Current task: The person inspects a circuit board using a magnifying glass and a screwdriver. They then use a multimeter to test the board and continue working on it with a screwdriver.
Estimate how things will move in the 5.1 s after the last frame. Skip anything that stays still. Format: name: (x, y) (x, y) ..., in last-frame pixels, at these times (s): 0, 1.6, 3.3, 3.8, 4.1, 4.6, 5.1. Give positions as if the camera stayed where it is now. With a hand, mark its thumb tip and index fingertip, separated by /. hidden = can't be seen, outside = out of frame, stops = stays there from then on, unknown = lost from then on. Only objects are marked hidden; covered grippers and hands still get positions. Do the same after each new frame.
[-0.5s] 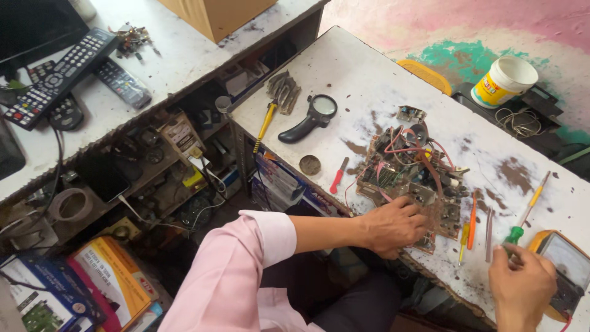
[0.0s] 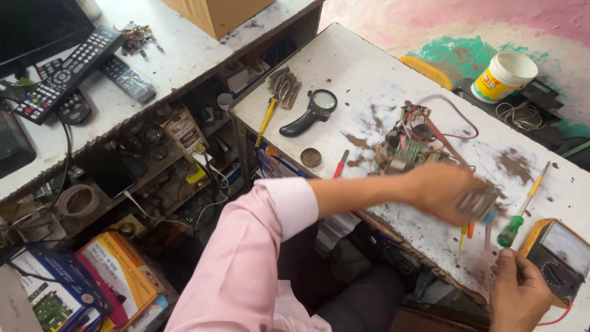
green circuit board: (433, 171) (462, 131) (565, 162) (512, 145) (482, 136) (423, 175) (409, 186)
small yellow screwdriver: (463, 237) (463, 237) (543, 229) (517, 189) (506, 171) (492, 150) (514, 235)
right hand: (505, 256)/(505, 257) (539, 126)/(524, 130) outside/(547, 179) unknown

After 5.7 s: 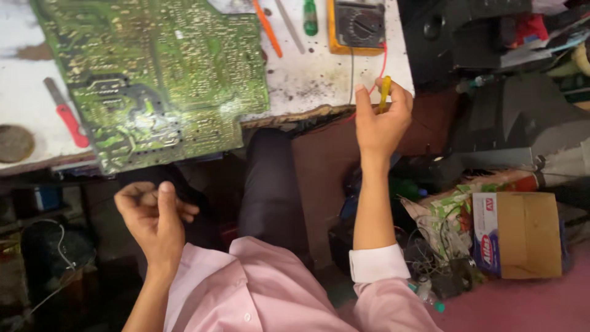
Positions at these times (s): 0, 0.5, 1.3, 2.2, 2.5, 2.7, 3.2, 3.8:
small yellow screwdriver: (384, 93) (386, 36) (308, 123) (2, 154) (17, 142) (17, 152) (26, 152) (23, 144)
orange and black multimeter: (358, 20) (369, 15) (353, 7) stops
small round flux tin: (13, 144) (13, 144) (13, 144) (37, 149) stops
left hand: (167, 184)/(151, 185) (189, 186)/(177, 181) (162, 164)/(172, 173) (39, 154)/(3, 154) (42, 155)/(6, 154) stops
right hand: (361, 84)/(380, 78) (346, 52)/(390, 15) (310, 120)/(302, 118) (40, 161)/(4, 148) (44, 149)/(22, 141) (47, 155)/(19, 149) (57, 158)/(25, 149) (55, 146)/(29, 142)

